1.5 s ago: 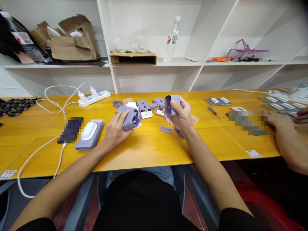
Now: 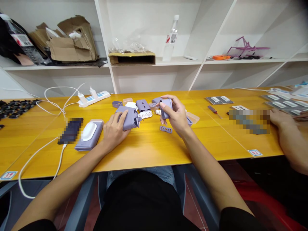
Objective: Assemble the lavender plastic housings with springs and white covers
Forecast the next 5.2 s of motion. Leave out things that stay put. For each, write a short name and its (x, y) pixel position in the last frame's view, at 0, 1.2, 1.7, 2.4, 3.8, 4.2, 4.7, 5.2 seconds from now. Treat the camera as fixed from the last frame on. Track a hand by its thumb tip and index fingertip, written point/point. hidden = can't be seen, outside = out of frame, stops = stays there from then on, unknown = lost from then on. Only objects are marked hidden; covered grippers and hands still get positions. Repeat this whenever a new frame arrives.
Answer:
lavender housing with white cover: (129, 119) (132, 124) (132, 124) (133, 124) (129, 123) (131, 124) stops
lavender housing end cap: (166, 108) (168, 137) (170, 136) (167, 134) (154, 123) (157, 123) (154, 120) (149, 120)
metal coil spring: (145, 116) (146, 130) (147, 129) (148, 126) (143, 121) (146, 123) (144, 119) (143, 123)
left hand: (128, 126)/(127, 111) (130, 129)/(131, 114) (130, 128)/(132, 114) (128, 128)/(132, 115) (128, 128)/(127, 115) (130, 129)/(129, 116) stops
right hand: (161, 104)/(163, 99) (151, 134)/(149, 129) (153, 131)/(151, 130) (150, 128)/(150, 127) (150, 112)/(150, 112) (148, 111)/(151, 114) (146, 115)/(149, 111) (145, 116)/(147, 115)

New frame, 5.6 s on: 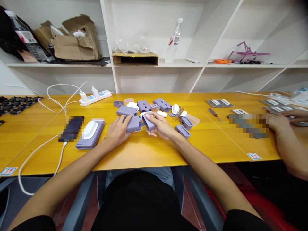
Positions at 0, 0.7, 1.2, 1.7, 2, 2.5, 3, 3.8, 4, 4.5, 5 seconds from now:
lavender housing with white cover: (134, 124) (135, 125) (137, 128) (139, 132) (139, 135) (140, 136) (141, 136) (142, 136) (141, 137) stops
lavender housing end cap: (149, 121) (149, 117) (146, 116) (143, 118) (143, 120) (143, 121) (144, 121) (144, 122) (143, 122) stops
left hand: (132, 130)/(132, 115) (139, 134)/(135, 117) (143, 134)/(137, 118) (144, 138)/(139, 119) (143, 136)/(141, 119) (145, 136)/(142, 118) (146, 136)/(141, 112) (146, 137)/(146, 125) (145, 135)/(146, 123) stops
right hand: (145, 115)/(145, 116) (149, 116)/(146, 106) (149, 117)/(146, 107) (148, 119)/(146, 110) (146, 124)/(146, 114) (147, 128)/(147, 115) (147, 127)/(148, 115) (147, 126)/(147, 117) (145, 126)/(147, 116) (145, 128)/(145, 117) (143, 129)/(144, 118)

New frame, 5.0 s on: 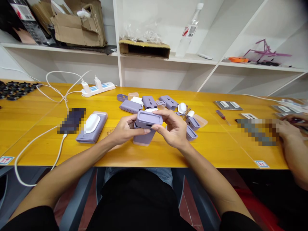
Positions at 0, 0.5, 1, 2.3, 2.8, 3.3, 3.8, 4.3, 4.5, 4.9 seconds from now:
lavender housing with white cover: (144, 135) (144, 135) (145, 134) (148, 127) (146, 121) (145, 116) (142, 117) (140, 123) (130, 129) (130, 129)
lavender housing end cap: (149, 120) (149, 121) (149, 124) (159, 117) (161, 117) (161, 117) (156, 124) (153, 127) (141, 133) (141, 133)
metal coil spring: (115, 131) (115, 131) (115, 131) (115, 131) (115, 131) (115, 131) (117, 118) (119, 110) (117, 105) (134, 118)
left hand: (151, 132)/(151, 119) (152, 135)/(149, 111) (151, 143)/(146, 117) (151, 144)/(148, 122) (148, 133)/(138, 112) (145, 127)/(136, 105) (135, 120)/(131, 103) (120, 114)/(119, 110) (121, 107)/(118, 101) (136, 116)/(131, 103)
right hand: (150, 127)/(153, 115) (151, 127)/(148, 119) (151, 128)/(147, 119) (168, 114)/(166, 116) (159, 111)/(162, 111) (160, 115)/(156, 109) (156, 120)/(152, 116) (152, 119)/(151, 119) (148, 128)/(142, 122) (146, 131)/(141, 120)

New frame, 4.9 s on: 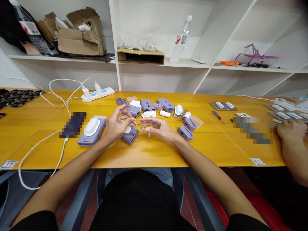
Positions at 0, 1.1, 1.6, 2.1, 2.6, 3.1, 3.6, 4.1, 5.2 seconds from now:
lavender housing with white cover: (127, 132) (127, 132) (115, 126) (110, 128) stops
lavender housing end cap: (132, 136) hidden hidden (105, 140) stops
metal coil spring: (131, 120) (141, 124) (162, 108) (159, 108) (167, 116) (161, 126) (157, 123) (158, 121) (160, 121)
small lavender slotted plate: (169, 131) (169, 131) (169, 131) (169, 131) (169, 131) (163, 133) (144, 131) stops
left hand: (135, 119)/(129, 106) (142, 128)/(141, 118) (144, 138)/(138, 136) (139, 135)/(130, 134) (142, 135)/(134, 132) (144, 135)/(136, 133) (148, 134)/(146, 124) (142, 131)/(143, 125) (146, 130)/(145, 128)
right hand: (144, 132)/(140, 122) (140, 130)/(142, 118) (151, 115)/(156, 111) (153, 117)/(156, 114) (164, 121)/(165, 118) (164, 134)/(162, 131) (150, 133)/(152, 134) (158, 117)/(155, 114) (152, 121)/(157, 121)

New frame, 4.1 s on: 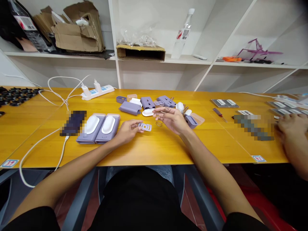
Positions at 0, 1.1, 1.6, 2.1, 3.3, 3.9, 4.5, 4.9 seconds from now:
metal coil spring: (159, 119) (162, 119) (161, 120) (161, 120) (160, 130) (157, 133) (158, 132) (163, 124)
small lavender slotted plate: (145, 127) (145, 128) (142, 125) (141, 126) (142, 125) (141, 123) (142, 123) (142, 120)
right hand: (158, 115)/(155, 111) (153, 119)/(157, 119) (150, 122)/(154, 122) (149, 124)/(153, 124) (145, 130)/(146, 125) (146, 132)/(143, 129) (146, 129)/(144, 127) (147, 123)/(145, 121)

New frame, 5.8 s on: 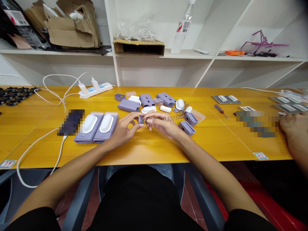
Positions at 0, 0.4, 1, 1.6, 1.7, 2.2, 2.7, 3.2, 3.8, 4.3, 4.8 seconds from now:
metal coil spring: (165, 118) (165, 118) (165, 119) (165, 120) (165, 120) (164, 124) (164, 127) (162, 129) (161, 130) stops
right hand: (148, 122)/(145, 120) (148, 122)/(145, 120) (148, 123)/(145, 120) (148, 124)/(145, 120) (148, 124)/(145, 120) (147, 124)/(144, 121) (146, 125)/(143, 122) (146, 127)/(143, 126) (145, 128)/(143, 127) stops

